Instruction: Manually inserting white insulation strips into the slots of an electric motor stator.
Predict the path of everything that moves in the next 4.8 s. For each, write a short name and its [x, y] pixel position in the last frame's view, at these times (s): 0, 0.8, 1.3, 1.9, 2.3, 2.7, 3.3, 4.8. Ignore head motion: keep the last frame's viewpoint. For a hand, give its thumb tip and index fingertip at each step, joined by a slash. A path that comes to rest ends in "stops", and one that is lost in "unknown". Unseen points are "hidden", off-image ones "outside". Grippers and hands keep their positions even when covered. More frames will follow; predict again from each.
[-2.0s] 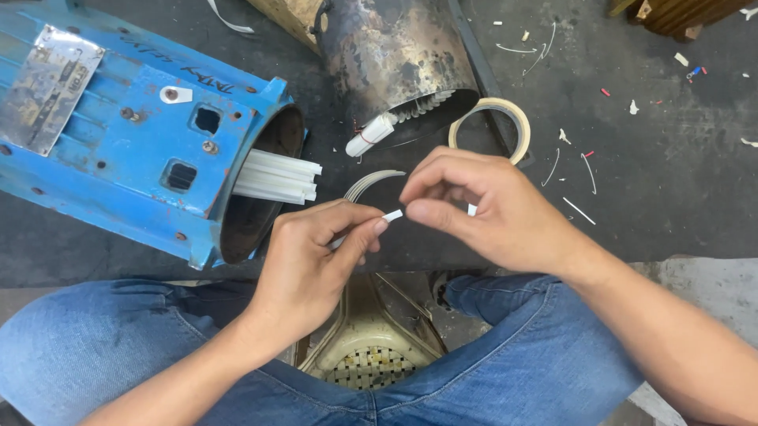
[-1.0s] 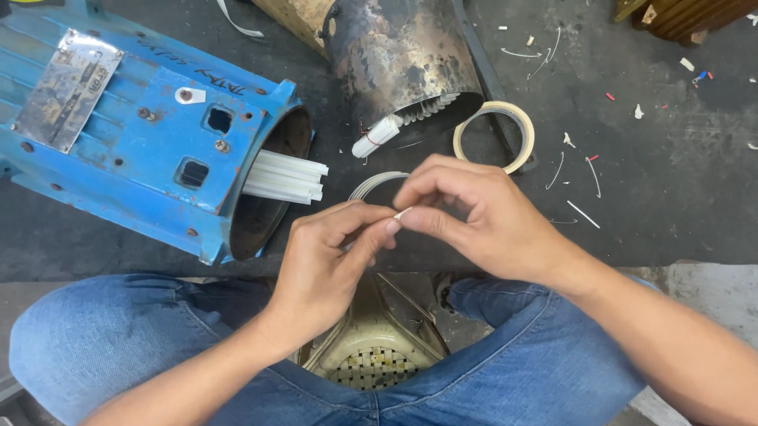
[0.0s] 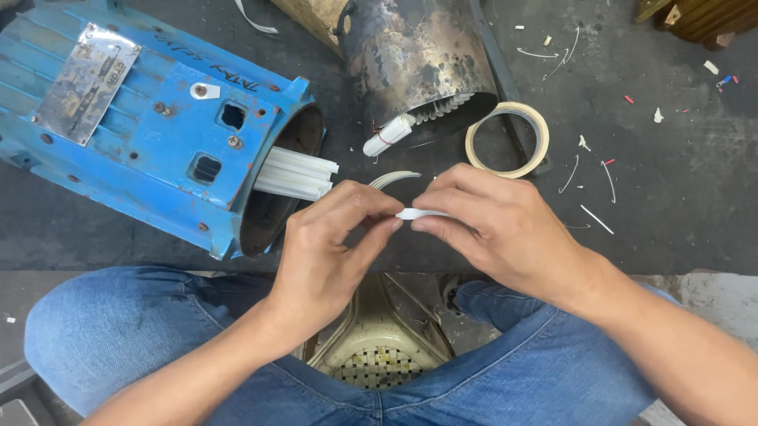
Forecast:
white insulation strip: [426, 214] [404, 222] [423, 215] [418, 218] [412, 224] [421, 210] [413, 224] [417, 221]
left hand: [398, 220]/[402, 211] [398, 229]/[402, 219] [401, 225]/[399, 195] [391, 224]/[390, 212] [399, 225]/[402, 211] [391, 216]/[389, 205] [397, 222]/[400, 217] [409, 222]/[403, 210]

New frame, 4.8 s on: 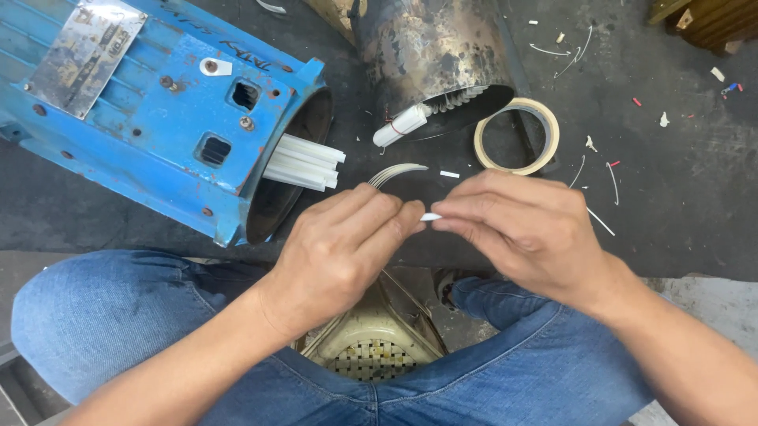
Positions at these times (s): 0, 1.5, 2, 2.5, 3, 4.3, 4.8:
white insulation strip: [430, 217] [323, 180] hidden hidden hidden hidden hidden
white insulation strip: hidden hidden hidden [395, 173] [423, 247] [419, 204] [433, 220]
left hand: [423, 217]/[417, 204] [411, 324]/[408, 329] [406, 323]/[406, 328] [391, 253]/[385, 248] [413, 231]/[416, 241] [398, 204]/[408, 202] [414, 226]/[426, 196]
right hand: [432, 226]/[435, 207] [326, 183]/[332, 170] [436, 187]/[439, 168] [427, 165]/[434, 166] [441, 209]/[424, 212] [411, 216]/[416, 187] [434, 225]/[417, 212]

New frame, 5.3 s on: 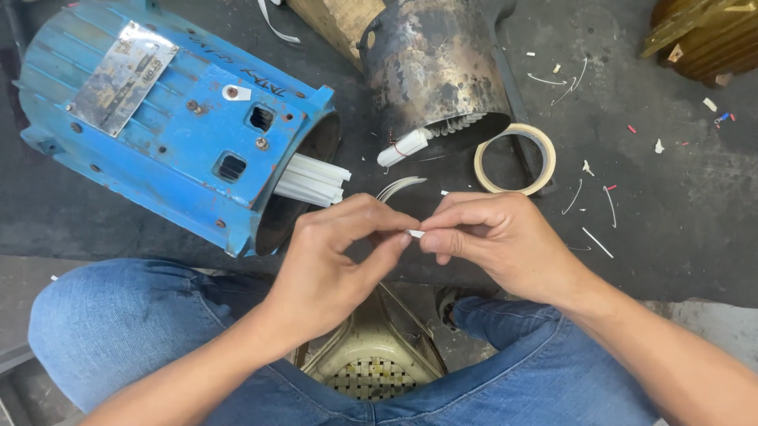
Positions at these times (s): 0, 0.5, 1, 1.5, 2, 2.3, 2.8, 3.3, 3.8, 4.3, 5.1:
white insulation strip: [422, 235] [437, 242] [418, 243] [419, 240] [419, 243] [418, 242] [420, 241] [411, 248] [408, 249] [401, 248] [415, 239]
left hand: [409, 239]/[419, 231] [410, 238]/[413, 244] [410, 244]/[414, 249] [416, 240]/[410, 256] [410, 241]/[406, 257] [403, 238]/[408, 243] [411, 242]/[411, 250] [415, 250]/[412, 266] [422, 253]/[415, 271] [417, 247]/[411, 268] [411, 243]/[404, 261]

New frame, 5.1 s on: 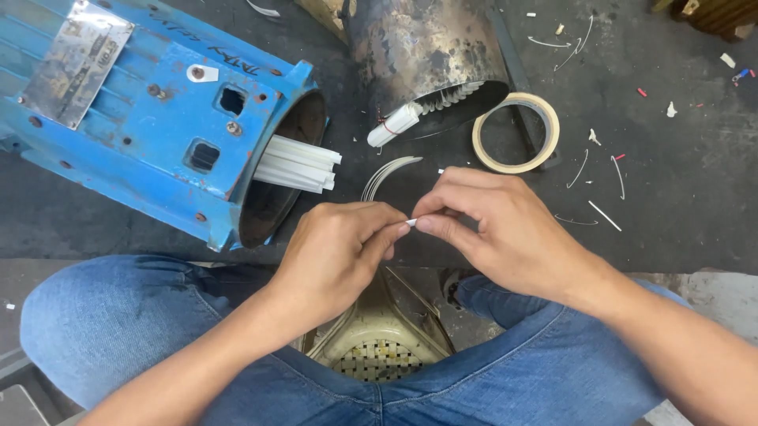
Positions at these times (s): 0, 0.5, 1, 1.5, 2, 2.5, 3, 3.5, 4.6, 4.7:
left hand: [406, 227]/[400, 246] [409, 233]/[416, 226] [407, 231]/[419, 239] [409, 232]/[416, 248] [411, 228]/[415, 241] [412, 226]/[420, 234] [413, 228]/[422, 224] [399, 211]/[408, 237] [405, 229]/[406, 208] [402, 227]/[403, 210]
right hand: [418, 225]/[418, 222] [424, 224]/[424, 217] [418, 225]/[420, 212] [420, 219]/[421, 221] [421, 215]/[419, 217] [423, 204]/[425, 209] [414, 209]/[427, 215] [408, 234]/[399, 201] [416, 225]/[415, 208] [413, 225]/[414, 209]

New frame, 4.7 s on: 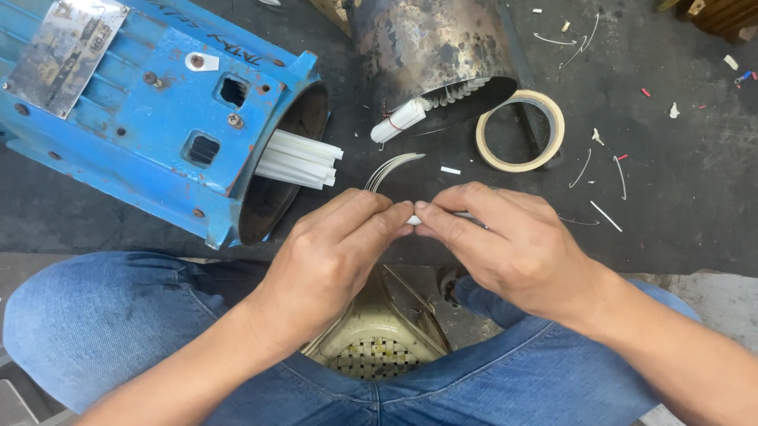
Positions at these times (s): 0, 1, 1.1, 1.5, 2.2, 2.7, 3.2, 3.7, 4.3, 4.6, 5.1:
white insulation strip: [416, 220] [418, 221] [419, 227] [423, 225] [423, 222] [426, 206] [421, 215] [422, 215] [426, 217] [426, 216] [426, 211]
left hand: [408, 226]/[410, 209] [403, 230]/[405, 214] [404, 240]/[407, 221] [409, 234]/[410, 219] [413, 221]/[412, 214] [397, 208]/[396, 192] [409, 215]/[405, 205] [412, 226]/[402, 198] [417, 227]/[407, 198] [415, 220]/[409, 200] [417, 228]/[406, 195]
right hand: [419, 224]/[422, 209] [424, 217]/[428, 211] [434, 218]/[430, 218] [439, 225]/[432, 223] [434, 219]/[436, 214] [444, 213]/[447, 194] [434, 209]/[431, 199] [439, 221]/[439, 201] [435, 224]/[436, 202] [427, 228]/[431, 199] [437, 220]/[442, 197]

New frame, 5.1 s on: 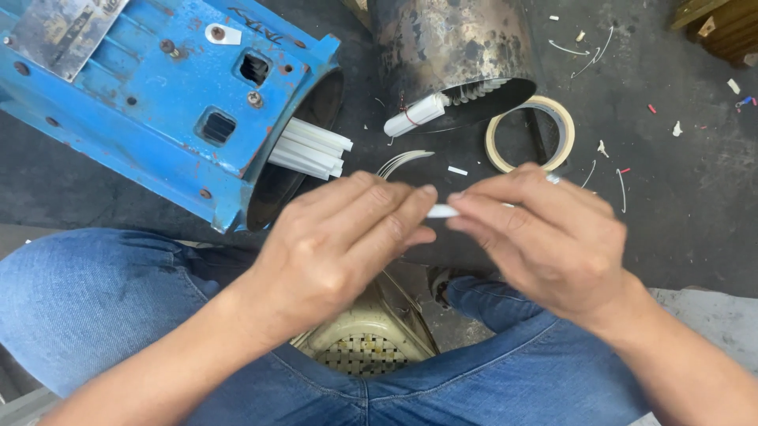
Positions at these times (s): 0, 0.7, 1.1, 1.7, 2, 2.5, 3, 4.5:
white insulation strip: [443, 211] [443, 211] [345, 175] hidden hidden hidden hidden hidden
white insulation strip: hidden hidden hidden hidden hidden [406, 170] [433, 192] [438, 215]
left hand: [435, 227]/[427, 193] [408, 234]/[390, 203] [371, 302]/[388, 289] [386, 288]/[393, 290] [386, 253]/[376, 248] [384, 223]/[354, 205] [424, 216]/[432, 223] [418, 219]/[430, 207]
right hand: [451, 221]/[459, 198] [458, 219]/[459, 203] [350, 180]/[364, 172] [455, 177]/[458, 154] [416, 162]/[423, 143] [438, 154]/[443, 160] [449, 199]/[436, 155] [446, 220]/[417, 202]

